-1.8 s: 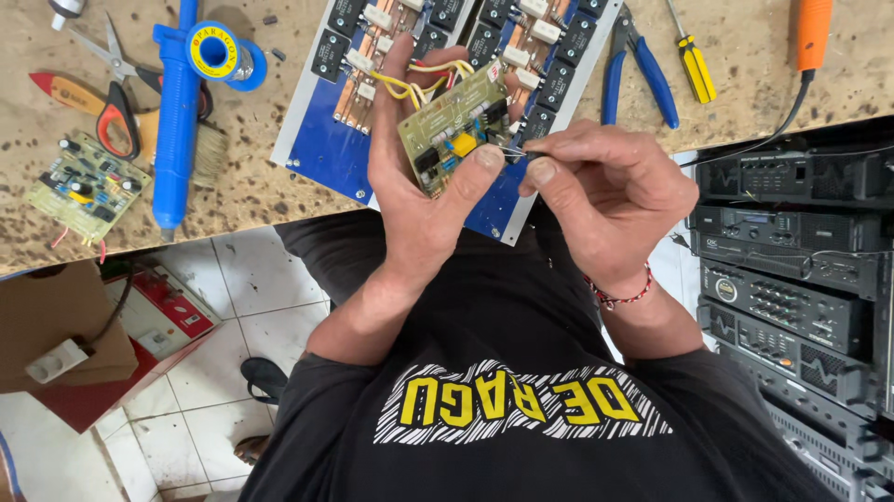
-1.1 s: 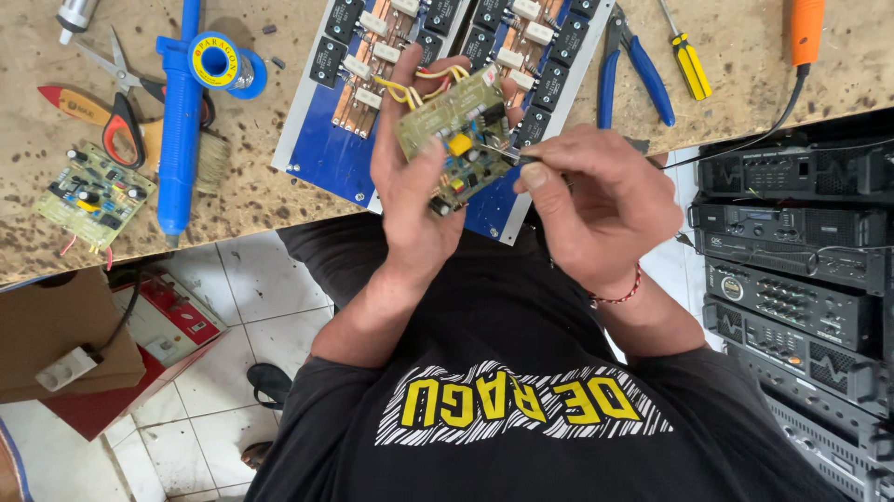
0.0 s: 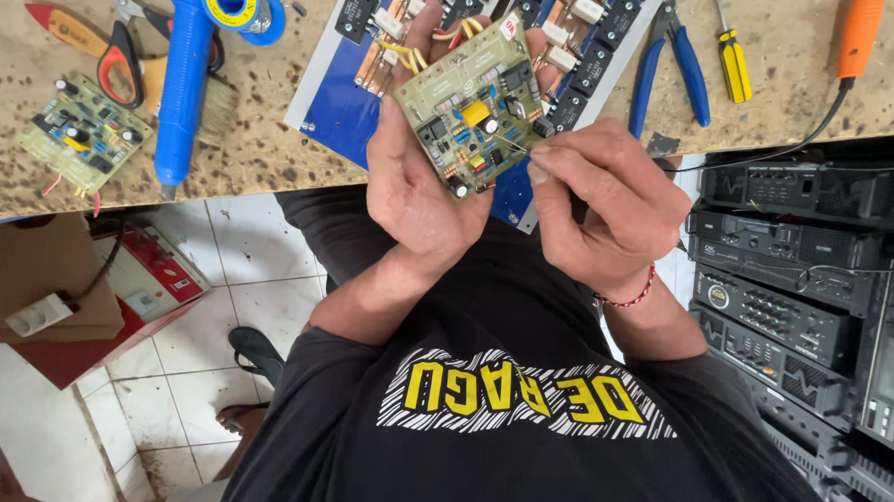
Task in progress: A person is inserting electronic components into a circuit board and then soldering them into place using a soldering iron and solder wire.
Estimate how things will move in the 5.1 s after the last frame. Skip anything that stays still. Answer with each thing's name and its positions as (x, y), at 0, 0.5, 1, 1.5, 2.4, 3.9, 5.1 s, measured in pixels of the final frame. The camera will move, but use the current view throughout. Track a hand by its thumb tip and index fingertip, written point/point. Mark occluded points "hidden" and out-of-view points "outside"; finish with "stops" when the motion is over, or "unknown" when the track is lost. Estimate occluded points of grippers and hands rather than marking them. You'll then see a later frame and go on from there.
green circuit board with yellow wires and OK sticker: (474, 112) (476, 112) (476, 114) (485, 116) (494, 124) (493, 122) (503, 136)
left hand: (394, 98)/(441, 8) (398, 100)/(435, 7) (394, 101)/(436, 7) (411, 111)/(443, 8) (425, 115)/(463, 19) (421, 99)/(475, 18) (445, 141)/(471, 17)
right hand: (536, 153)/(541, 152) (532, 151)/(539, 150) (532, 150)/(536, 148) (558, 148)/(540, 149) (547, 139)/(549, 131) (538, 158)/(544, 165) (543, 153)/(538, 156)

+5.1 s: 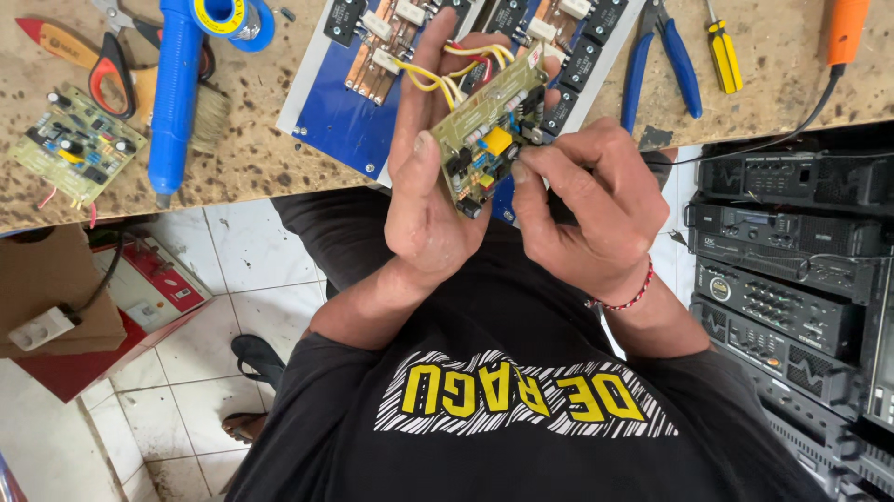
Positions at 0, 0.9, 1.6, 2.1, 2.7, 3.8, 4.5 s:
green circuit board with yellow wires and OK sticker: (490, 134) (472, 139) (467, 135) (460, 164) (466, 141) (492, 72) (512, 77)
left hand: (430, 140)/(454, 16) (393, 164)/(430, 39) (393, 138)/(443, 72) (390, 143)/(426, 134) (396, 138)/(437, 91) (399, 96)/outside (421, 125)/outside
right hand: (531, 150)/(526, 152) (518, 166)/(513, 166) (521, 147)/(513, 155) (512, 163)/(507, 160) (507, 165)/(501, 159) (548, 111)/(540, 114) (560, 108)/(547, 118)

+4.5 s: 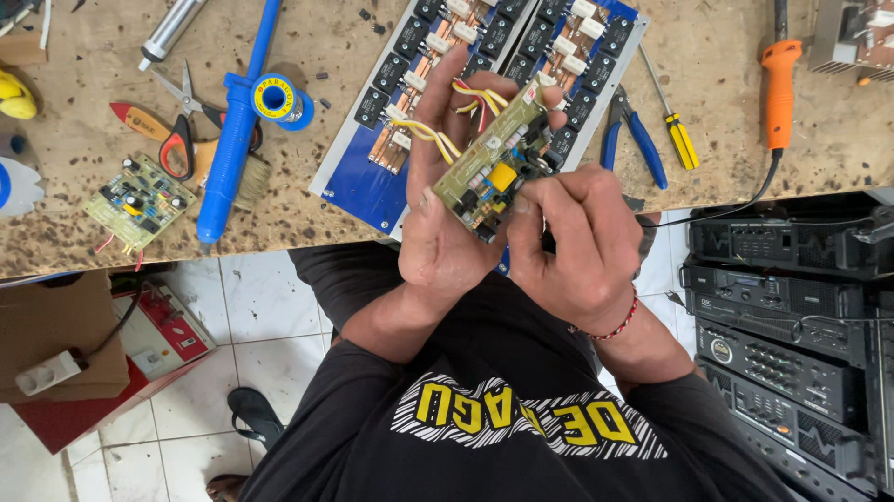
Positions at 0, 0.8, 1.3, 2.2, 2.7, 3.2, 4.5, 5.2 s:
green circuit board with yellow wires and OK sticker: (499, 165) (485, 150) (478, 139) (533, 174) stops
small resistor with wire leads: hidden hidden hidden (571, 193) (559, 215) (517, 248) (530, 230) (528, 225)
left hand: (434, 196)/(462, 54) (424, 172)/(456, 51) (412, 142)/(451, 60) (491, 153)/(479, 108) (479, 171)/(486, 123) (513, 261)/(523, 246) (519, 238)/(528, 222) (510, 226)/(530, 222)
right hand: (537, 185)/(528, 192) (519, 171)/(519, 171) (508, 174)/(517, 148) (585, 200)/(593, 187) (561, 229)/(571, 223) (517, 261)/(523, 259) (538, 228)/(540, 230) (531, 224)/(531, 212)

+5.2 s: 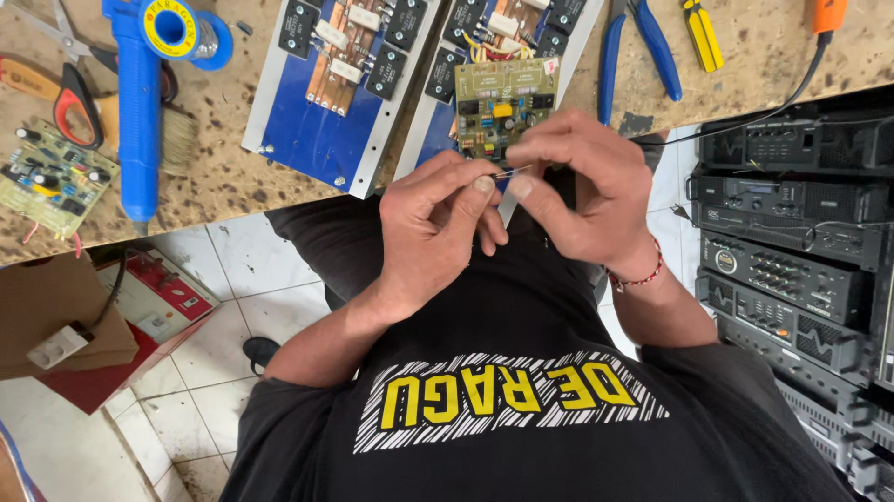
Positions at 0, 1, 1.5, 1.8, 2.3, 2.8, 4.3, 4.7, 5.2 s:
green circuit board with yellow wires and OK sticker: (506, 109) (494, 116) (491, 120) (493, 122) (496, 120) (494, 122) (490, 126) stops
small resistor with wire leads: (504, 176) (497, 159) (476, 153) (470, 151) (459, 149) (449, 146) hidden hidden hidden
left hand: (482, 178)/(506, 172) (459, 161)/(484, 156) (457, 162)/(469, 150) (454, 148)/(468, 142) (450, 147)/(459, 132) (430, 150)/(457, 129) (426, 142)/(463, 146) (423, 145)/(461, 149) (438, 142)/(456, 152)
right hand: (508, 173)/(507, 158) (528, 122)/(542, 77) (521, 128)/(534, 87) (521, 129)/(534, 87) (523, 129)/(535, 90) (522, 130)/(535, 89) (513, 137)/(531, 91) stops

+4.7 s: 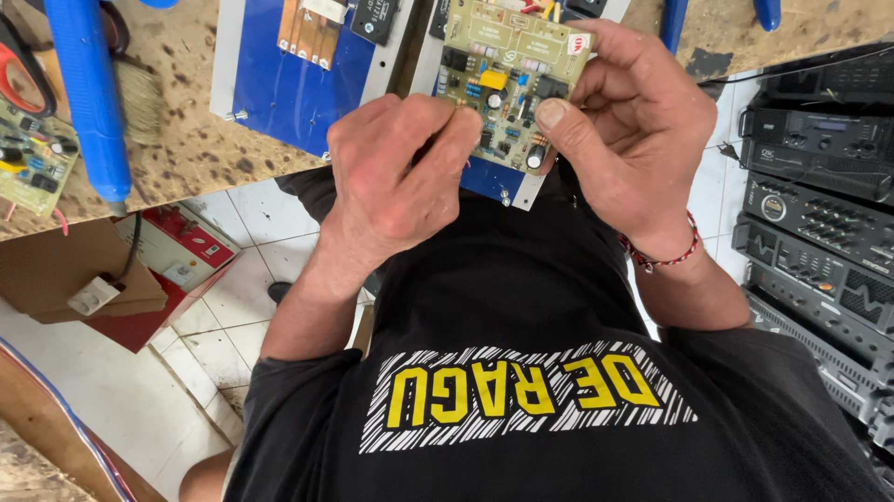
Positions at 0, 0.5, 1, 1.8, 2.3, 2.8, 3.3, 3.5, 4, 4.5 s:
green circuit board with yellow wires and OK sticker: (510, 86) (510, 89) (514, 105) (505, 130) (501, 127) (498, 128) (500, 116) (509, 96) (495, 74) (444, 67)
left hand: (423, 114)/(473, 119) (442, 109)/(467, 122) (423, 159)/(453, 179) (428, 174)/(448, 186) (429, 173)/(445, 182) (430, 165)/(440, 174) (430, 159)/(445, 168) (429, 122)/(460, 139) (451, 104)/(458, 88) (410, 92)/(415, 126)
right hand: (540, 99)/(569, 30) (542, 104)/(571, 36) (556, 114)/(586, 22) (548, 135)/(572, 39) (545, 134)/(567, 36) (540, 133)/(562, 37) (542, 117)/(563, 28) (545, 100)/(572, 11) (495, 55)/outside (457, 53)/outside

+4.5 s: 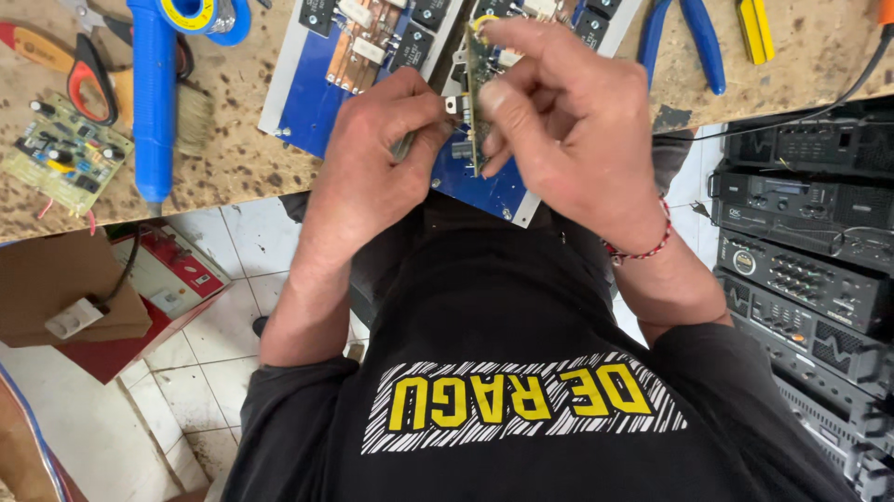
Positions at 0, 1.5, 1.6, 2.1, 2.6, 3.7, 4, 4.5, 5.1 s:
green circuit board with yellow wires and OK sticker: (474, 98) (480, 103) (484, 101) (488, 98) stops
orange-handled soldering iron: (887, 8) (797, 125) (721, 153) (649, 157) (659, 149) (645, 156) (652, 154) hidden hidden
left hand: (441, 119)/(443, 145) (454, 119)/(446, 143) (462, 114)/(451, 141) (483, 107)/(481, 127) (480, 107)/(478, 125) (476, 107)/(467, 141) (475, 112)/(470, 131) (478, 119)/(485, 115) (471, 116)/(469, 130)
right hand: (487, 85)/(483, 38) (767, 140)/(764, 120) (703, 174)/(691, 154) (616, 188)/(632, 156) (638, 179)/(645, 159) (637, 175)/(638, 167) (642, 173)/(646, 165) (834, 74)/(829, 66) (516, 169)/(530, 71)

